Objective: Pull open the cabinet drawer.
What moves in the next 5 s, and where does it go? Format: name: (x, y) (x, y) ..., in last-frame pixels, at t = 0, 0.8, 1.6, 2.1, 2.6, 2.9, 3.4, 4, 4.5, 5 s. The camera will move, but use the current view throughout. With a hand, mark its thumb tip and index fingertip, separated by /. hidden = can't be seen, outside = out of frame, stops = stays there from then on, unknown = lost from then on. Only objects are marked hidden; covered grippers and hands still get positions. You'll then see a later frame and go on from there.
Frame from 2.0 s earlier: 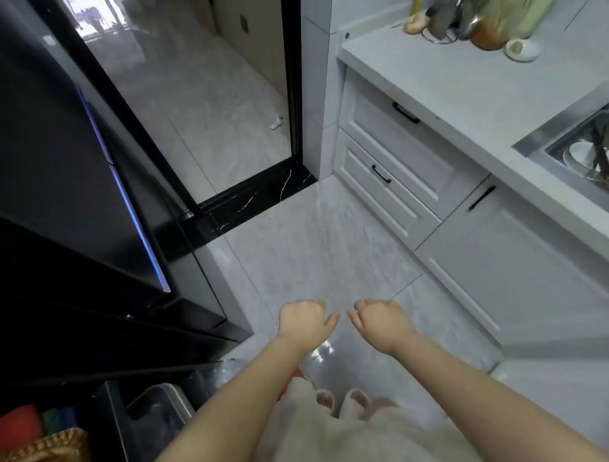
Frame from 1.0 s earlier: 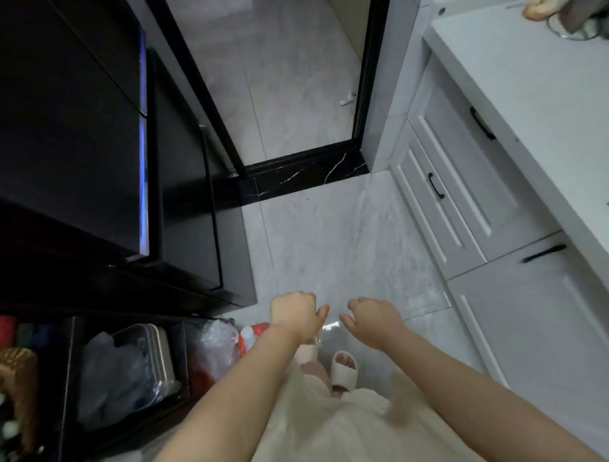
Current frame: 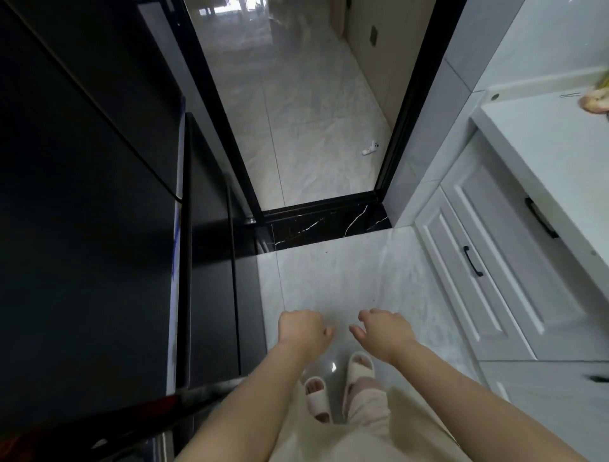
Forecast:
white cabinet drawer with wire rack: (528, 243) (528, 243) (528, 243) (528, 243) (528, 243) (528, 243) (528, 243) hidden hidden (508, 231)
left hand: (329, 322)/(311, 329) (356, 226)/(340, 231) (369, 178)/(357, 178) (418, 208)/(409, 204) (467, 220)/(454, 214) (494, 220)/(479, 214) (505, 215)/(513, 211) (509, 221)/(526, 212) stops
right hand: (352, 322)/(364, 320) (372, 230)/(380, 234) (383, 192)/(391, 204) (426, 223)/(429, 239) (476, 249)/(479, 263) (499, 249)/(503, 264) (509, 228)/(518, 245) (519, 212)/(539, 224) (522, 214)/(531, 230) (522, 209)/(532, 227)

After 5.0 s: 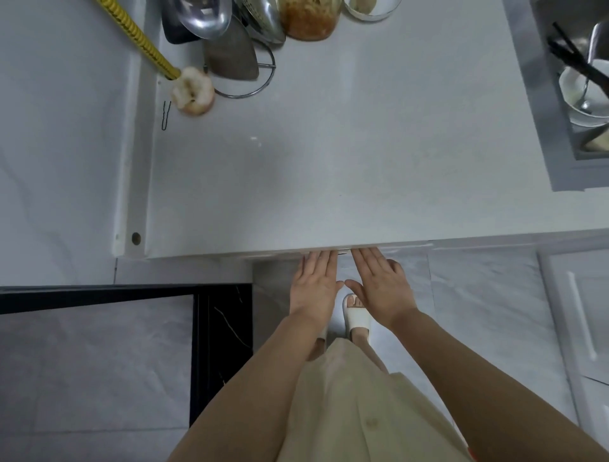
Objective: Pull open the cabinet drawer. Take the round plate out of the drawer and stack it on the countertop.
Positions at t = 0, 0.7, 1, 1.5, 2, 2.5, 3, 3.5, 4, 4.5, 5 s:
white cabinet drawer with wire rack: (338, 252) (351, 263) (351, 267) (348, 288) (346, 310) (344, 326) (327, 315) stops
round white plate: hidden hidden hidden (430, 309) (430, 309) (430, 309) (430, 309) (430, 309) (424, 304) (402, 321) (295, 294)
left hand: (341, 274)/(329, 242) (361, 291)/(348, 256) (364, 300)/(354, 271) (362, 337)/(361, 317) (364, 379)/(363, 362) (370, 412)/(368, 400) (394, 407)/(382, 408) (397, 312)/(377, 296) (381, 297)/(379, 286) (346, 308)/(344, 294) (213, 282)/(210, 259)
right hand: (346, 278)/(354, 247) (369, 295)/(374, 266) (380, 300)/(378, 270) (392, 334)/(378, 318) (398, 378)/(388, 364) (400, 414)/(393, 399) (422, 402)/(412, 397) (468, 322)/(474, 303) (469, 307)/(459, 289) (450, 315)/(441, 295) (356, 285)/(345, 275)

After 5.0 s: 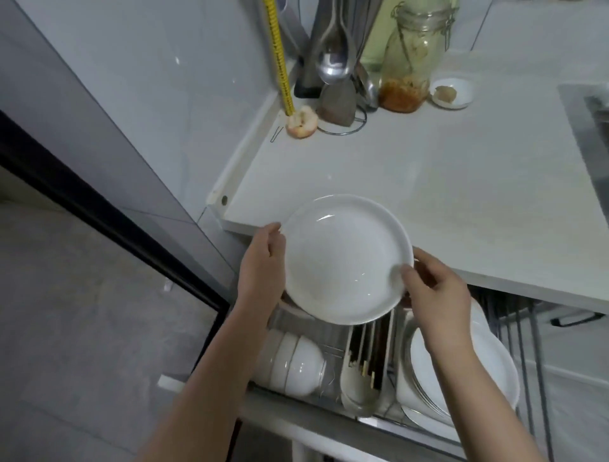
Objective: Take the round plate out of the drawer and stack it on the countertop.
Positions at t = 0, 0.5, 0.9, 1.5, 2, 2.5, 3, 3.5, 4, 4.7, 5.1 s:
round white plate: (344, 259) (296, 189) (294, 183) (293, 181) (293, 181) (293, 181) (293, 181) (293, 181) (293, 181) hidden hidden
round white plate: (471, 371) (471, 371) (471, 371) (471, 371) (471, 371) (458, 368) (459, 367) (428, 354) (356, 260) (290, 172) (295, 177)
left hand: (278, 233)/(280, 220) (238, 188)/(251, 177) (237, 185)/(245, 171) (285, 222)/(267, 202) (415, 333)/(408, 315) (421, 352)/(415, 331) (410, 353)/(416, 333) (378, 348)/(377, 321) (290, 263)/(302, 235) (226, 173)/(242, 166) (236, 174)/(244, 168)
right hand: (403, 270)/(396, 249) (341, 195)/(331, 181) (339, 185)/(327, 178) (371, 215)/(370, 205) (494, 357)/(489, 345) (515, 399)/(512, 383) (521, 397)/(508, 384) (492, 375)/(481, 355) (425, 267)/(413, 249) (340, 175)/(342, 175) (343, 180)/(342, 177)

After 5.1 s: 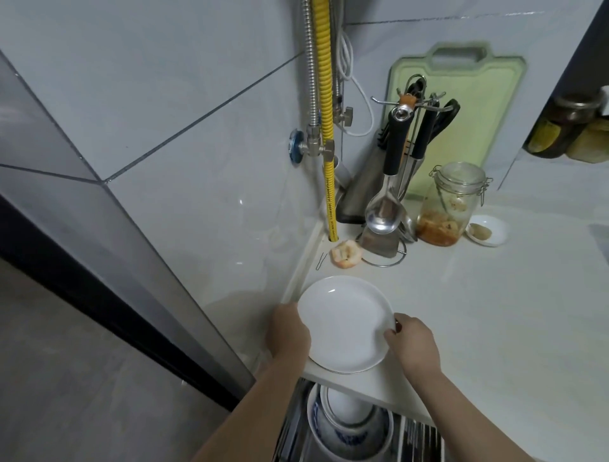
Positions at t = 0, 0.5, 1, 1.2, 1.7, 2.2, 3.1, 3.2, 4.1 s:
round white plate: outside outside outside outside outside outside outside outside (359, 327)
left hand: (290, 319)/(296, 308) (301, 318)/(298, 309) (362, 420)/(348, 405) outside outside outside outside outside (296, 323)/(298, 321)
right hand: (394, 334)/(397, 338) (393, 330)/(393, 341) (440, 423)/(431, 404) outside outside outside outside outside (416, 349)/(427, 350)

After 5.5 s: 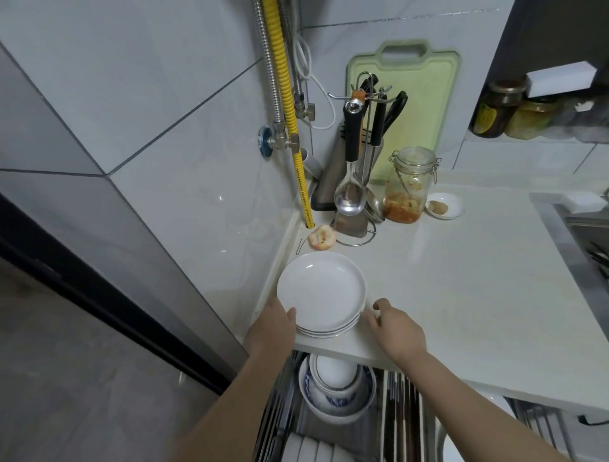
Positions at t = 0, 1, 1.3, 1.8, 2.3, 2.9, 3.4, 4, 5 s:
round white plate: (462, 446) (462, 446) (462, 446) outside outside (424, 418) (349, 311) (323, 285) (321, 289)
left hand: (291, 304)/(280, 306) outside outside (442, 456)/(428, 449) (434, 451)/(425, 452) (374, 417)/(369, 423) (297, 313)/(289, 317) (279, 279)/(272, 281) (286, 291)/(275, 293)
right hand: (370, 309)/(376, 311) outside outside outside outside (506, 455)/(515, 450) (410, 326)/(421, 325) (365, 291)/(373, 292) (360, 294)/(371, 302)

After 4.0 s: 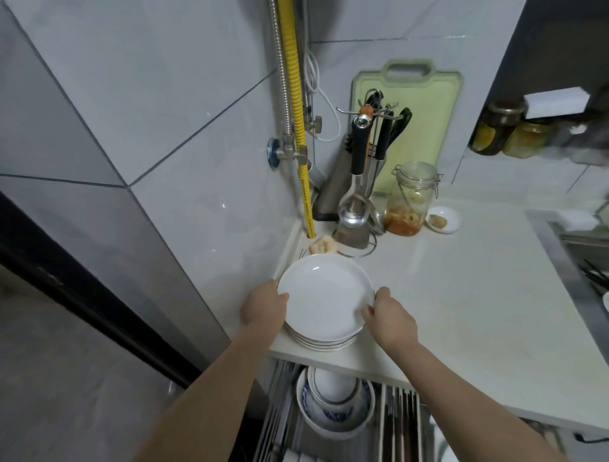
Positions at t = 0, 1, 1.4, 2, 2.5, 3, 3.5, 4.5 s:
round white plate: (325, 297) (323, 300) (309, 291) stops
round white plate: outside outside outside outside outside outside outside (371, 332)
left hand: (283, 291)/(275, 292) (289, 302)/(277, 304) (344, 408)/(335, 408) outside outside/(425, 457) outside/(421, 449) outside/(423, 461) (309, 331)/(303, 325)
right hand: (369, 305)/(378, 306) (364, 307)/(374, 316) (407, 395)/(412, 396) outside outside outside outside (433, 339)/(440, 340)

